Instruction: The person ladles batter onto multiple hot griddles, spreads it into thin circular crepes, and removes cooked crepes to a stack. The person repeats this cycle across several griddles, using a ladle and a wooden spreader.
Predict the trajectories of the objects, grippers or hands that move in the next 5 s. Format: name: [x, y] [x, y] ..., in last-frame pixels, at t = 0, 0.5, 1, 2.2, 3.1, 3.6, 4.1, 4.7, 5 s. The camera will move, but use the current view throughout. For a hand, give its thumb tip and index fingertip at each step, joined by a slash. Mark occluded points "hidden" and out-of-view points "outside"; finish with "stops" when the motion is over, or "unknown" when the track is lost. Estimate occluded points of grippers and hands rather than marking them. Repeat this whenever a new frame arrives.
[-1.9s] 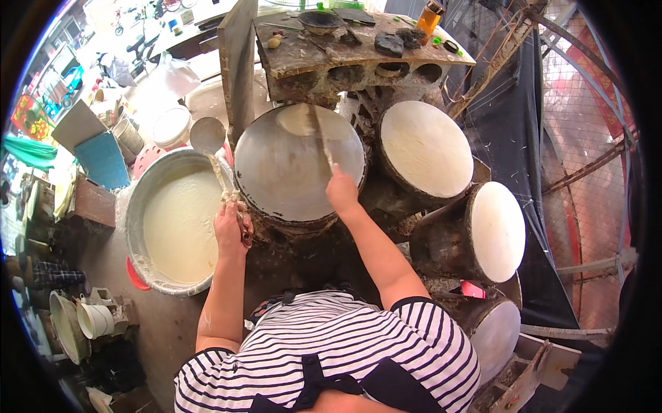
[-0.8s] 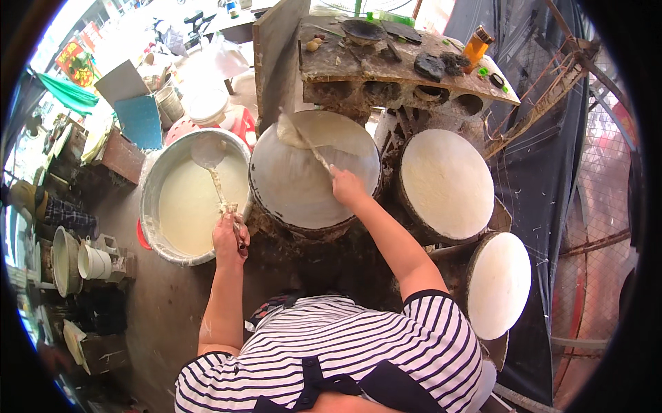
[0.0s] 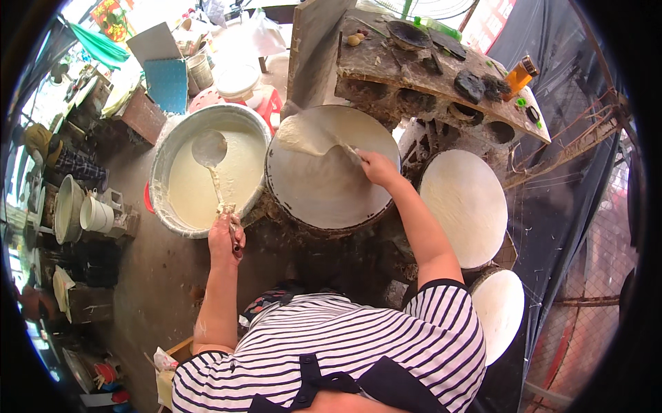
metal ladle: [215, 178] [213, 178] [204, 206] [193, 208] [212, 215] [219, 215] [222, 220] [214, 223] [205, 220]
long wooden spreader stick: [337, 142] [334, 140] [319, 147] [268, 202] [321, 235] [346, 235] [361, 228] [378, 206] [379, 189]
left hand: [225, 212]/[232, 216] [221, 213]/[228, 216] [216, 241]/[222, 242] [192, 229]/[196, 239] [211, 237]/[215, 242] [219, 236]/[223, 240] [221, 236]/[227, 240] [214, 242]/[221, 247] [205, 238]/[213, 244]
right hand: [365, 165]/[358, 154] [369, 160]/[359, 151] [359, 155]/[349, 150] [267, 224]/[261, 231] [318, 249]/[306, 262] [345, 249]/[333, 264] [364, 245]/[355, 263] [382, 230]/[383, 240] [393, 222]/[394, 222]

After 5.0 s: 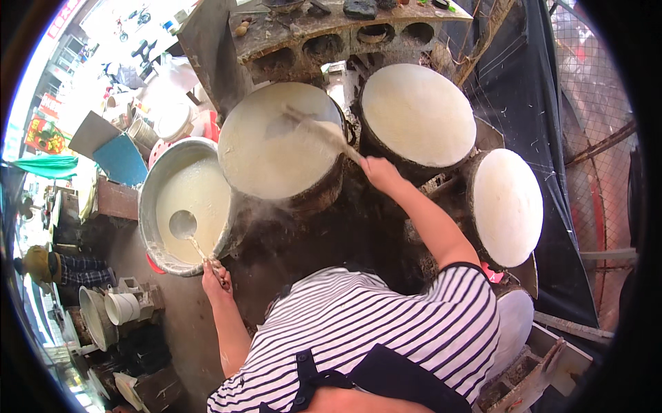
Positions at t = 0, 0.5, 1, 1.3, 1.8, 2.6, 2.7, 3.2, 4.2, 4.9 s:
metal ladle: [195, 244] [197, 241] [202, 231] [202, 226] [201, 214] [245, 179] [233, 183] [174, 193] [182, 247] [196, 232]
long wooden spreader stick: [331, 138] [325, 129] [323, 135] [321, 145] [306, 140] [265, 202] [262, 183] [300, 164] [290, 141] [219, 200]
left hand: [203, 260]/[212, 261] [205, 258]/[213, 259] [209, 251]/[215, 251] [210, 247]/[216, 248] [216, 241]/[224, 247] [249, 194]/[254, 196] [223, 197]/[223, 201] [168, 227]/[174, 228] [188, 274]/[194, 274] [208, 244]/[213, 250]
right hand: [360, 161]/[362, 160] [347, 164]/[346, 143] [338, 169]/[340, 153] [332, 180]/[335, 162] [323, 169]/[321, 153] [272, 217]/[274, 206] [282, 217]/[285, 202] [325, 198]/[321, 179] [320, 174]/[326, 159] [237, 202]/[242, 202]

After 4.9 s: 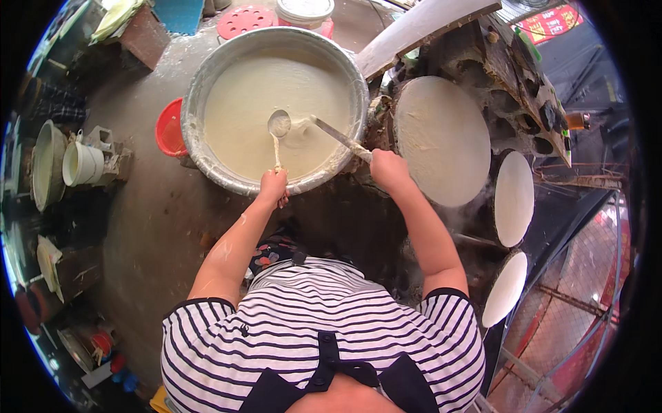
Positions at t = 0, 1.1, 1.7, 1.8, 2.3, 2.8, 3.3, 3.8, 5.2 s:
metal ladle: [277, 148] [261, 90] [436, 310] [437, 353] outside outside outside outside [398, 409]
long wooden spreader stick: [348, 142] [429, 139] [401, 349] [377, 378] [311, 400] [320, 396] [324, 401] [334, 409] outside
left hand: [286, 171]/[287, 181] [240, 126]/[256, 131] [406, 301]/[399, 305] [422, 343]/[414, 344] outside/[351, 411] [348, 397]/[352, 403] [361, 396]/[365, 403] [367, 404]/[366, 402] [389, 397]/[390, 393]
right hand: [374, 164]/[375, 165] [460, 174]/[462, 159] [365, 345]/[361, 342] [352, 367]/[350, 363] [306, 386]/[306, 382] [320, 379]/[319, 381] [327, 383]/[324, 386] [329, 393]/[327, 395] [335, 402]/[334, 402]

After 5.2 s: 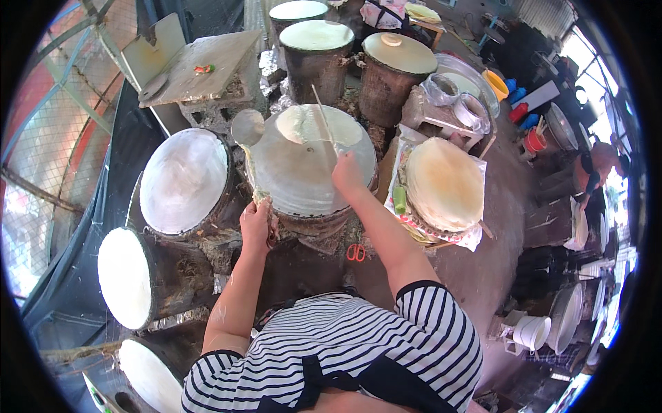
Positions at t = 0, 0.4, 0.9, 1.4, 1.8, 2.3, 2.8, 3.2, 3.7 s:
metal ladle: [250, 163] [250, 169] [242, 178] [225, 190] [219, 195] [223, 213] [215, 208] [206, 218] [225, 216]
long wooden spreader stick: [330, 134] [301, 158] [302, 166] [309, 165] [304, 159] [302, 161] [269, 190] [272, 223] [283, 230]
left hand: [268, 199]/[268, 207] [269, 202]/[271, 209] [266, 208]/[269, 215] [250, 218]/[253, 223] [244, 222]/[248, 227] [247, 239]/[252, 244] [230, 241]/[234, 247] [217, 252]/[220, 260] [234, 249]/[236, 256]
right hand: [338, 166]/[337, 162] [326, 182]/[323, 174] [338, 182]/[330, 176] [349, 171]/[339, 168] [348, 157]/[336, 153] [351, 154]/[338, 150] [276, 219]/[278, 223] [264, 242]/[261, 247] [280, 247]/[274, 255]

